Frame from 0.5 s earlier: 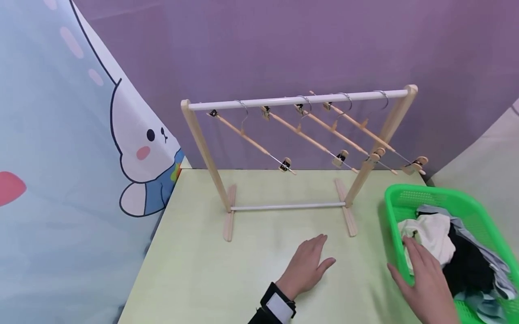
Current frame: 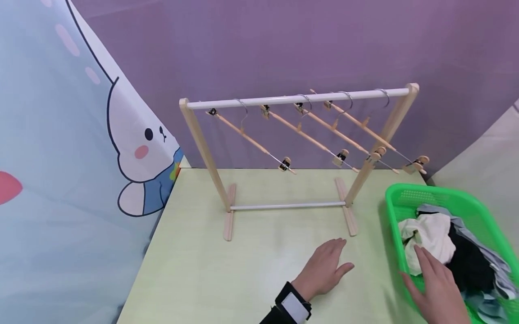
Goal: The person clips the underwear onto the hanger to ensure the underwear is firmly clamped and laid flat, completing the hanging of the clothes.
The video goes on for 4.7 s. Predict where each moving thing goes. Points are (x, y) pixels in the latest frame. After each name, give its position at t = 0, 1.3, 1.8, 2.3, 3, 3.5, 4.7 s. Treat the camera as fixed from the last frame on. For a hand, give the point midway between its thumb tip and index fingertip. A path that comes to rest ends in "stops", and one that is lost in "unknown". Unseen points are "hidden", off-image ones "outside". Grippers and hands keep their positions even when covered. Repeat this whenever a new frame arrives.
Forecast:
cream boxer briefs: (430, 237) (430, 237) (430, 237) (430, 237) (430, 237) (426, 242) (398, 238)
left hand: (348, 253) (391, 275) (404, 280) (409, 284) stops
right hand: (409, 259) (411, 264) (416, 270) (416, 268) (417, 267) (424, 258) (427, 227)

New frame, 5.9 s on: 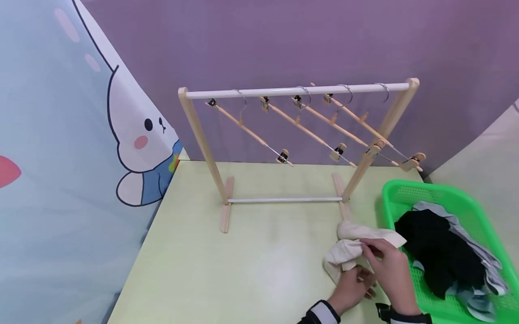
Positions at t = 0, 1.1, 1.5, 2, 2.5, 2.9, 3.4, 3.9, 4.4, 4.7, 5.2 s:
cream boxer briefs: (355, 246) (348, 239) (344, 239) (325, 242) (328, 239) (311, 245) (294, 238) (308, 263) (298, 287) (294, 272) (291, 265)
left hand: (374, 279) (327, 259) (317, 246) (315, 246) (328, 247) (309, 234) (268, 207) (241, 228) (259, 248) (265, 251) (244, 214)
right hand: (359, 244) (346, 245) (332, 258) (333, 247) (321, 247) (309, 254) (326, 249) (362, 246) (333, 252) (321, 257) unknown

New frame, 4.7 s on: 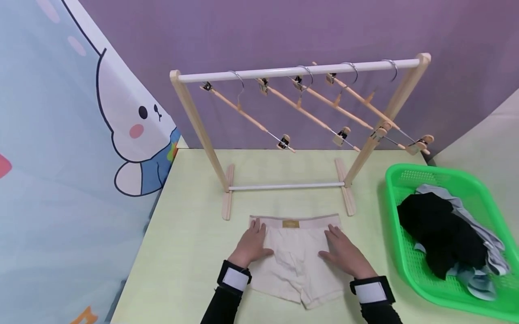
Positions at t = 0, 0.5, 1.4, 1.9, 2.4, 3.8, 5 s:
wooden clip hanger: (371, 105) (371, 105) (371, 105) (371, 105) (371, 107) (378, 156) (290, 201)
left hand: (267, 239) (245, 203) (214, 154) stops

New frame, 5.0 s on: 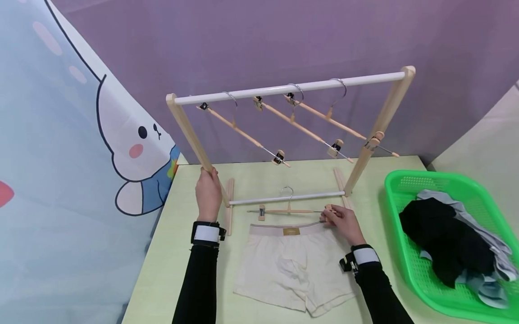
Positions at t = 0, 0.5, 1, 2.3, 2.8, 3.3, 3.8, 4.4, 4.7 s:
cream boxer briefs: (295, 267) (295, 267) (295, 267) (310, 267) (312, 268) (312, 267) (311, 266) stops
wooden clip hanger: (290, 212) (290, 212) (290, 212) (278, 216) (279, 217) stops
left hand: (212, 170) (215, 174) (261, 205) (327, 215) (328, 215) (326, 206) (326, 207) (330, 207) (330, 207)
right hand: (324, 210) (324, 211) (324, 211) (323, 219) (327, 227) (324, 224) (324, 222) (329, 215) (329, 215)

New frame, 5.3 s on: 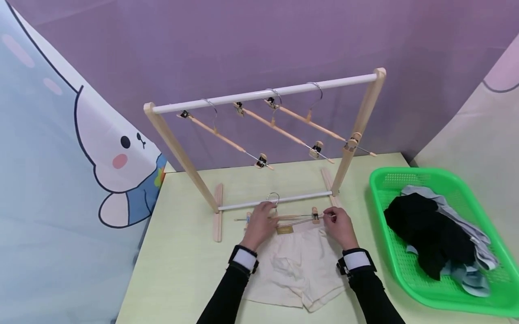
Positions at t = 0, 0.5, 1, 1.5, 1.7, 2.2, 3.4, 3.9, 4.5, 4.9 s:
cream boxer briefs: (295, 264) (282, 266) (276, 271) (278, 273) (279, 272) (280, 271) (281, 271) (287, 268) stops
wooden clip hanger: (285, 218) (276, 217) (285, 218) (282, 221) (281, 220) (284, 220) (275, 225) (280, 224) stops
left hand: (277, 213) (244, 226) (246, 232) (244, 233) (244, 232) (244, 230) (243, 226) (243, 226) (232, 220) (199, 192)
right hand: (324, 215) (299, 209) (254, 218) (243, 224) (242, 223) (242, 220) (261, 215) (317, 225) (317, 231) (317, 231)

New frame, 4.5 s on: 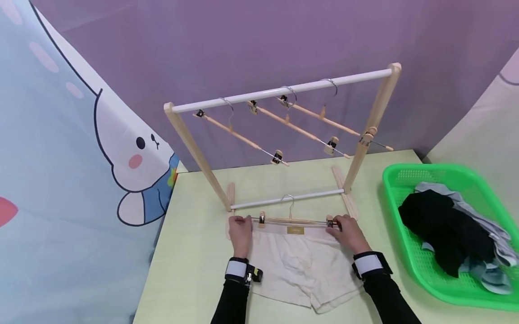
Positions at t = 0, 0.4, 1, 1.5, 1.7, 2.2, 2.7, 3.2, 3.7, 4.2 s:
cream boxer briefs: (302, 265) (302, 265) (302, 266) (300, 267) (300, 266) (311, 235) (340, 181) (355, 155) (349, 151) (342, 150)
wooden clip hanger: (294, 221) (293, 220) (293, 221) (291, 222) (291, 223) (312, 194) (346, 153) (373, 122) (366, 114) (355, 118)
left hand: (245, 218) (213, 190) (216, 178) (218, 181) stops
right hand: (329, 229) (329, 228) (329, 230) (326, 230) (325, 228) (345, 204) (383, 178) (407, 151) (404, 143) (385, 154)

